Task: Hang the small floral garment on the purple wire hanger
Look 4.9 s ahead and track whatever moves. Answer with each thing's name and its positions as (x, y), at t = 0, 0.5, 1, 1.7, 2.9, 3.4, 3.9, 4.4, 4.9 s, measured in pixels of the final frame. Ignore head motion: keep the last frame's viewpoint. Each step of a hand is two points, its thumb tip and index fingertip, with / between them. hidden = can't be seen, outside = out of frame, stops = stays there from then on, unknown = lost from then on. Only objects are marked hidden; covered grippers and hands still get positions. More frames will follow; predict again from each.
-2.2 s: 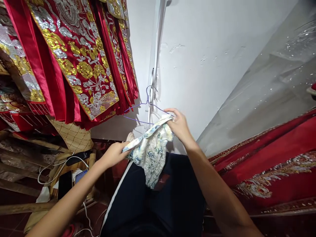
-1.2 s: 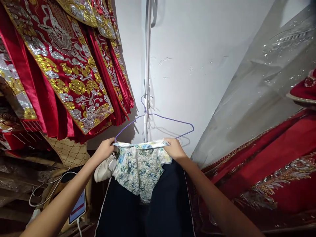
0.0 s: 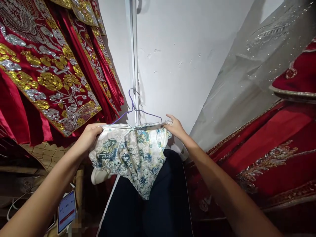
small white and blue floral garment: (136, 155) (131, 154) (135, 155) (142, 157) (148, 153) (141, 148) (137, 150) (87, 201) (81, 186)
purple wire hanger: (136, 117) (133, 117) (130, 117) (135, 119) (134, 116) (128, 111) (111, 112) (84, 157) (84, 149)
left hand: (105, 133)/(108, 133) (99, 134)/(109, 129) (98, 124)/(102, 125) (113, 127)/(116, 122) (117, 122)/(120, 123) (109, 118)/(112, 123) (113, 116)/(115, 123) (118, 121)/(126, 140) (128, 113)/(137, 125)
right hand: (162, 126)/(165, 115) (157, 126)/(155, 121) (175, 125)/(173, 123) (188, 126)/(185, 132) (165, 129)/(165, 125) (182, 109)/(171, 104) (163, 100)/(150, 94) (141, 156)/(138, 129) (141, 168)/(141, 137)

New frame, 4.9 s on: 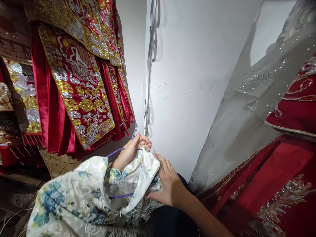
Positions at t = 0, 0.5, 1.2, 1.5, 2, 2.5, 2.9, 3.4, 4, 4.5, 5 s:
small white and blue floral garment: (96, 197) (148, 166) (140, 165) (136, 164) (137, 164) (133, 168) (132, 167) (132, 168) (135, 170) (134, 174) (134, 172)
purple wire hanger: (123, 158) (154, 130) (147, 140) (147, 139) (148, 139) (147, 140) (148, 139) (148, 140) (147, 141) (148, 145) (147, 141)
left hand: (143, 131)/(149, 142) (131, 155)/(137, 154) (148, 186)/(147, 179) (150, 191)/(148, 180) (153, 199)/(150, 185) (155, 211)/(152, 192) (154, 215)/(150, 194) (152, 211)/(151, 194) (145, 211)/(144, 195) (146, 215)/(144, 194) (146, 216)/(146, 198)
right hand: (150, 188)/(152, 154) (173, 148)/(176, 134) (150, 182)/(154, 192) (152, 185)/(155, 195) (151, 182)/(159, 195) unknown

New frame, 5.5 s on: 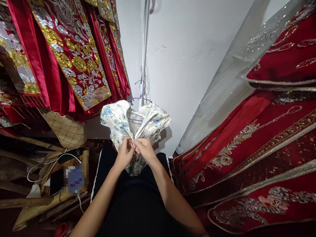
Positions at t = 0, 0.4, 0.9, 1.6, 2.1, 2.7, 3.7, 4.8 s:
small white and blue floral garment: (134, 128) (134, 132) (139, 137) (134, 134) (128, 131) (144, 144) (149, 157) (139, 139)
purple wire hanger: (139, 107) (139, 99) (140, 99) (140, 97) (131, 105) (150, 104) stops
left hand: (134, 146)/(132, 142) (142, 150)/(137, 154) (138, 111)/(138, 112) (137, 109)/(136, 113) (91, 104)/(93, 112) (135, 132)/(134, 136) (136, 147)/(135, 150) (117, 113)/(119, 115)
right hand: (136, 144)/(135, 149) (144, 107)/(144, 109) (141, 111)/(140, 115) (139, 109)/(138, 114) (137, 137)/(137, 142) (147, 131)/(144, 136) (153, 153)/(150, 151) (157, 121)/(159, 125)

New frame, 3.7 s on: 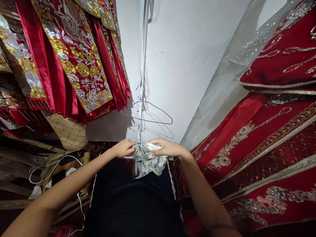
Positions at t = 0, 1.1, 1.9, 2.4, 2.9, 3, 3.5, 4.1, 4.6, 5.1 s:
small white and blue floral garment: (149, 159) (139, 141) (149, 135) (144, 137) (148, 130) (145, 139) (132, 155) (141, 129) stops
purple wire hanger: (146, 111) (146, 111) (146, 111) (143, 104) (147, 93) (140, 101) (129, 125) (140, 96) (143, 108) (143, 108)
left hand: (137, 149)/(135, 152) (117, 116)/(120, 118) (120, 108)/(119, 110) (122, 108)/(120, 112) (128, 98)/(131, 97) (135, 103)/(140, 110) (117, 127)/(120, 128) (133, 126)/(136, 117) (143, 143)/(143, 147) (146, 148)/(146, 145)
right hand: (152, 155)/(150, 152) (157, 123)/(159, 127) (173, 113)/(172, 115) unknown

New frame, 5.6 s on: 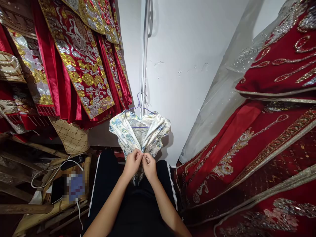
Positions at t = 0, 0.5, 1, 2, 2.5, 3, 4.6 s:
small white and blue floral garment: (140, 137) (140, 137) (142, 139) (139, 129) (146, 136) (143, 141) (144, 142)
purple wire hanger: (140, 115) (140, 115) (140, 115) (137, 109) (143, 111) stops
left hand: (143, 154)/(142, 158) (143, 138)/(141, 143) (142, 112)/(141, 116) (143, 139)/(140, 143) (132, 116)/(128, 111) (114, 130)/(116, 130) (137, 139)/(138, 140)
right hand: (143, 156)/(141, 158) (145, 156)/(145, 159) (146, 154)/(146, 154) (161, 106)/(160, 108) (177, 129)/(178, 129) unknown

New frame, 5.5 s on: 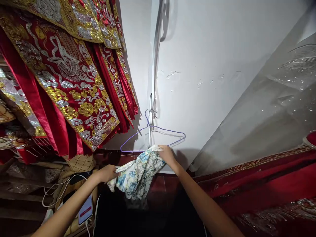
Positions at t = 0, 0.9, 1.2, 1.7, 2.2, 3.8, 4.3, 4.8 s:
small white and blue floral garment: (138, 174) (139, 165) (145, 171) (153, 165) (153, 164) (155, 163) (146, 163) (139, 161)
purple wire hanger: (152, 136) (152, 136) (152, 136) (152, 136) (147, 134) (163, 134) (149, 136) (148, 136)
left hand: (120, 174)/(114, 173) (130, 140)/(132, 140) (134, 140)/(136, 141) (126, 137)/(127, 139) (126, 138)/(125, 139) (122, 142)/(136, 146) (130, 159)/(130, 154) (121, 160)/(119, 159)
right hand: (158, 151)/(160, 153) (155, 160)/(153, 159) (160, 159)/(157, 160) (183, 147)/(184, 149) unknown

